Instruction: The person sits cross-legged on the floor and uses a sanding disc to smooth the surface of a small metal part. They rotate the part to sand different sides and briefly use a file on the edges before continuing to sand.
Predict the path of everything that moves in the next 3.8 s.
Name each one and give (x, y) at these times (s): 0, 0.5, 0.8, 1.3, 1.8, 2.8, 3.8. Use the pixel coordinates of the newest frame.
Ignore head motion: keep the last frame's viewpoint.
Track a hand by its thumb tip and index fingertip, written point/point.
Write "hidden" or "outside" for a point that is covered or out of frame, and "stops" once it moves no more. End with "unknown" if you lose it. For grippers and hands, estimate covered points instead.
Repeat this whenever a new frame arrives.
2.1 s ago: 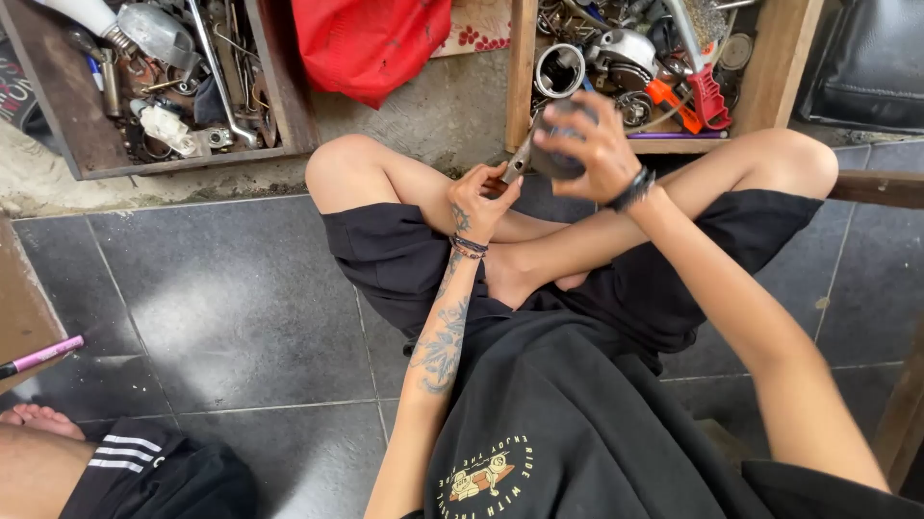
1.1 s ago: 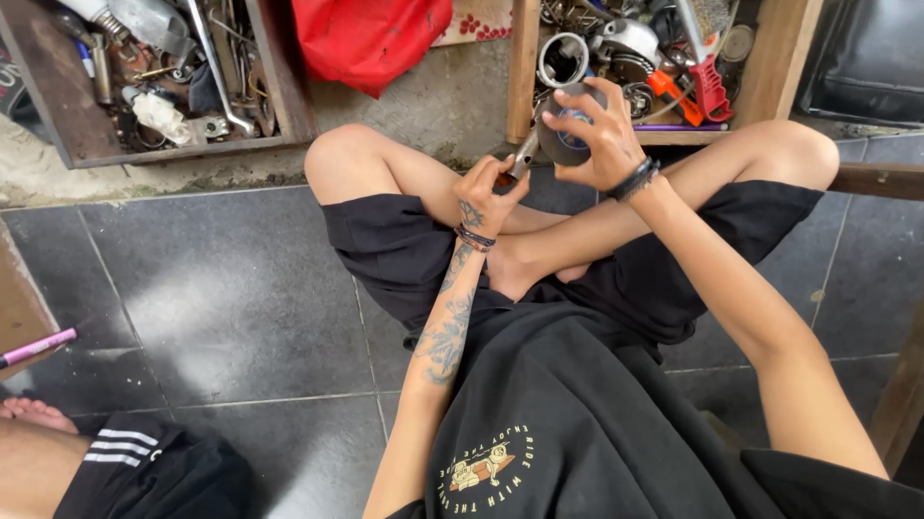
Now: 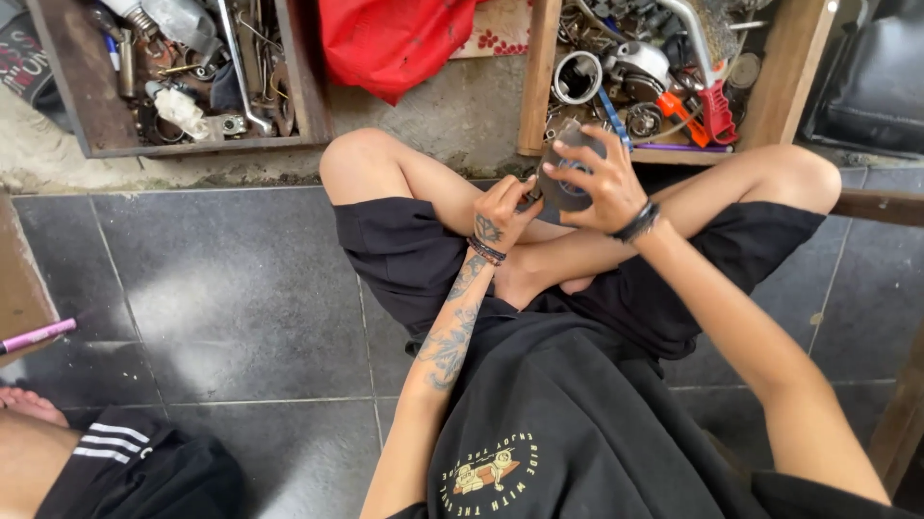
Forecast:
round sanding disc: (572, 170) (573, 174) (572, 166) (572, 150) (567, 171) (619, 179) (550, 170)
small metal tube with holes: (533, 193) (532, 187) (535, 180) (535, 174) (538, 164) stops
left hand: (541, 185)/(532, 192) (538, 188)/(524, 200) (537, 186)/(523, 202) (534, 183)/(524, 194) (533, 184)/(520, 188) (538, 179)/(525, 158) (516, 181)/(522, 172)
right hand: (559, 214)/(546, 172) (560, 209)/(551, 170) (557, 211)/(550, 164) (552, 184)/(550, 136) (546, 202)/(547, 159) (684, 168)/(622, 149) (520, 185)/(538, 146)

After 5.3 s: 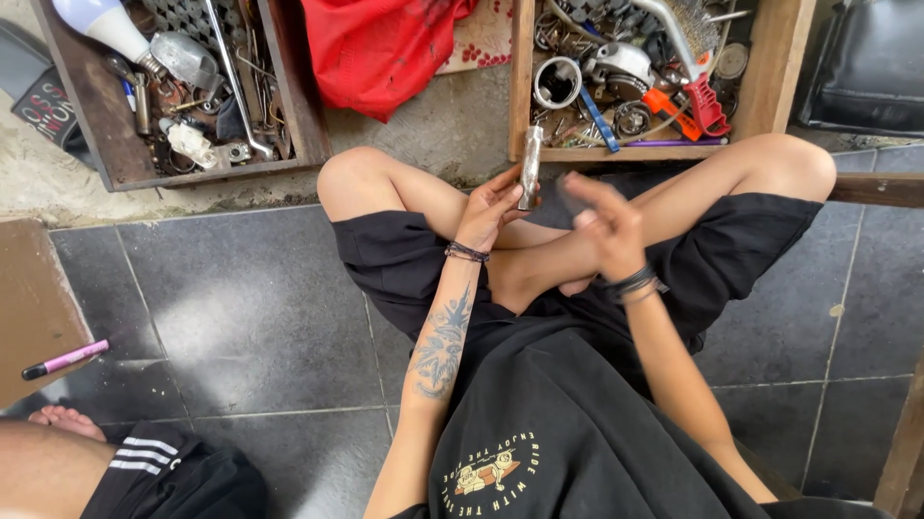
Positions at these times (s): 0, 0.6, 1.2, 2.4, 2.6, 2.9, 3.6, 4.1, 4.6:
round sanding disc: (579, 205) (627, 169) (584, 187) (550, 177) (547, 177) (548, 180) (539, 189) (547, 183) (550, 175)
small metal tube with holes: (531, 166) (515, 161) (512, 172) stops
left hand: (525, 188)/(525, 165) (504, 154)/(519, 145) (512, 179)/(499, 163) (499, 175)/(494, 165) stops
right hand: (575, 214)/(566, 182) (688, 154)/(619, 131) (561, 197)/(576, 157) (525, 196)/(533, 159) (523, 198)/(529, 161) (527, 204)/(529, 165) (518, 213)/(516, 177) (529, 206)/(530, 170) (528, 196)/(534, 161)

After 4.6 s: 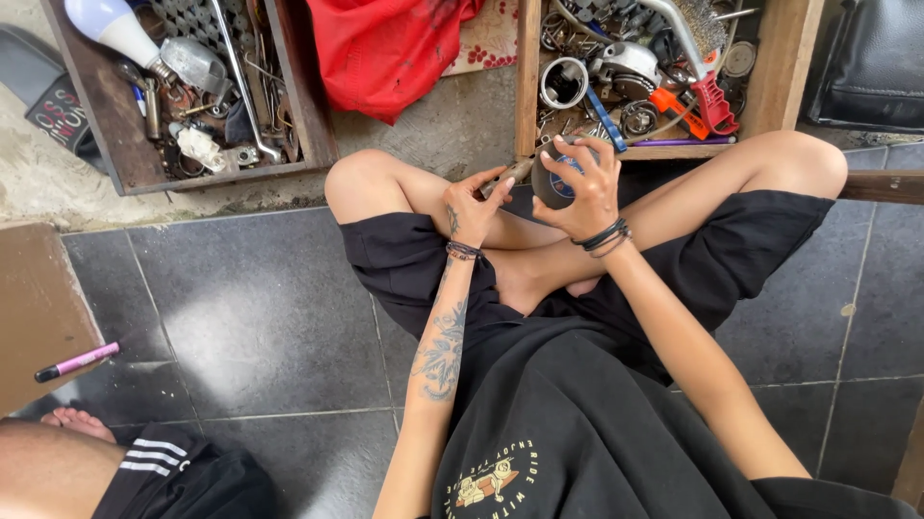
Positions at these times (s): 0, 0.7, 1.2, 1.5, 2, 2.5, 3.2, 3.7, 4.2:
round sanding disc: (559, 176) (550, 191) (605, 143) (589, 168) (551, 170) (560, 164) (570, 169) (555, 161) (556, 168)
right hand: (536, 197)/(543, 162) (531, 213)/(531, 178) (575, 158)/(587, 116) (564, 188)/(577, 144) (530, 198)/(533, 162) (533, 190)/(542, 154) (544, 195)/(551, 159) (527, 186)/(539, 150) (537, 198)/(539, 164)

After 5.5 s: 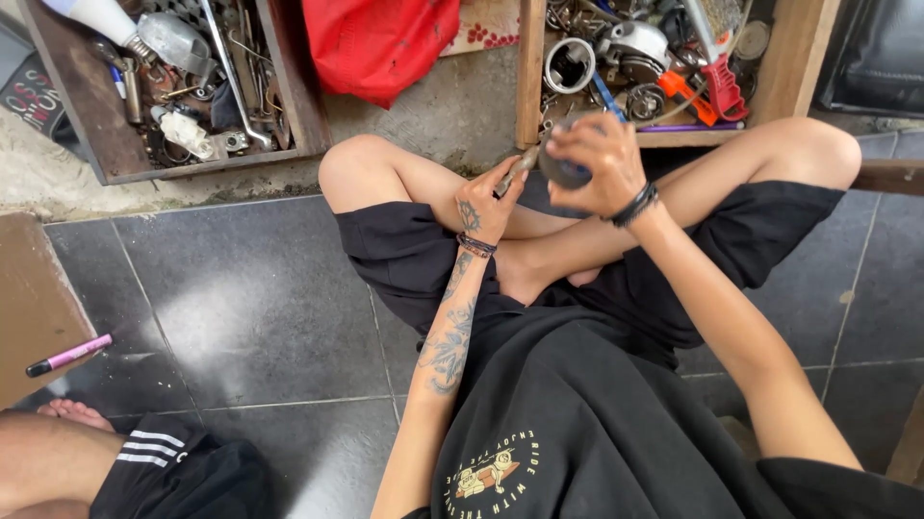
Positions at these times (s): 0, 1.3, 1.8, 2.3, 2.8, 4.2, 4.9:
round sanding disc: (570, 153) (544, 176) (566, 137) (543, 177) (547, 175) (556, 165) (565, 141)
left hand: (524, 170)/(515, 157) (502, 175)/(510, 170) (499, 173)/(509, 158) (506, 179)/(505, 157) (514, 182)/(512, 156) (517, 191)/(511, 164) (522, 190)/(512, 163)
right hand: (552, 185)/(551, 155) (525, 202)/(524, 174) (541, 157)/(546, 125) (516, 204)/(522, 177) (527, 205)/(530, 175) (538, 195)/(539, 166) (543, 170)/(547, 138)

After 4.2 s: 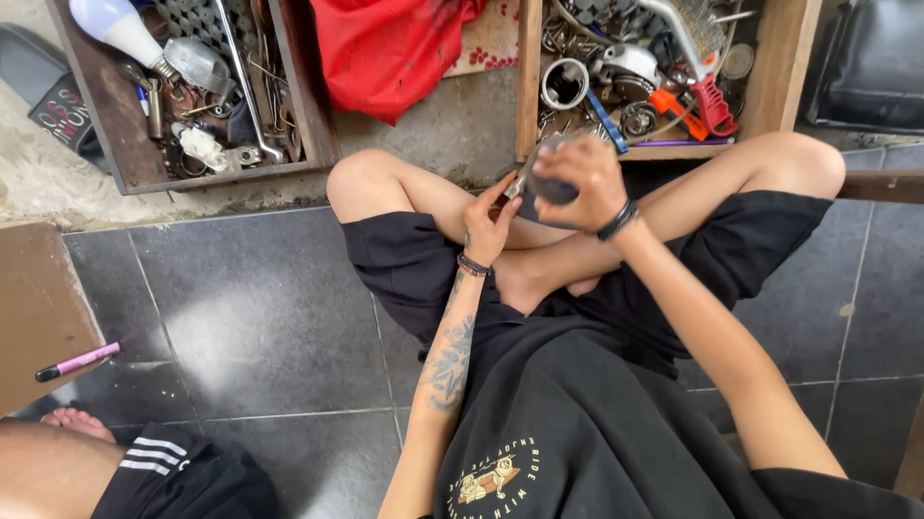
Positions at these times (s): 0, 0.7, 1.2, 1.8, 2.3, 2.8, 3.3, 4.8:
round sanding disc: (553, 172) (562, 149) (547, 159) (561, 164) (576, 163) (647, 116) (675, 110) (675, 110)
small metal tube with holes: (520, 182) (522, 182) (513, 176) (523, 187) (535, 169) (540, 158) (533, 155) (529, 157)
small blue-handled brush: (606, 121) (606, 121) (606, 121) (606, 121) (606, 121) (606, 121) (620, 81) (597, 127)
right hand: (536, 201)/(536, 173) (541, 177)/(544, 147) (533, 191)/(535, 164) (541, 194)/(546, 167) (558, 190)/(560, 164) (611, 115)/(625, 94) (654, 109)/(641, 93) (624, 145)/(615, 151)

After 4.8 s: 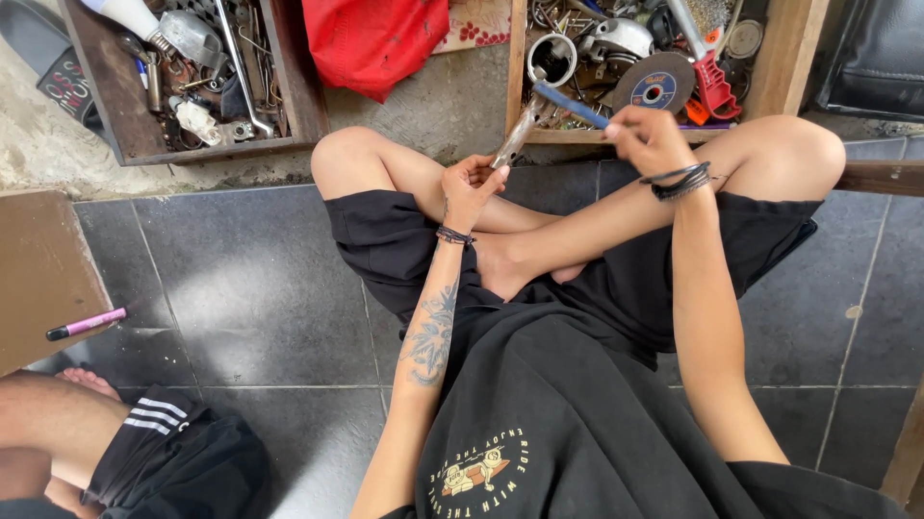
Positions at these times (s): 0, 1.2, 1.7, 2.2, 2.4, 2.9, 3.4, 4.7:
small blue-handled brush: (573, 105) (547, 135) (554, 112) (567, 91) (560, 98) (556, 114) (553, 130) (570, 115)
left hand: (508, 169)/(499, 159) (493, 157)/(501, 170) (484, 148)/(498, 163) (482, 147)/(498, 165) (481, 144)/(498, 162) (495, 156)/(496, 162) (509, 166)/(498, 163) (513, 172)/(501, 170)
right hand: (609, 127)/(600, 133) (580, 143)/(579, 155) (590, 128)/(586, 137) (600, 111)/(593, 132) (595, 115)/(588, 136) (592, 127)/(588, 140) (593, 134)/(584, 148) (604, 121)/(596, 137)

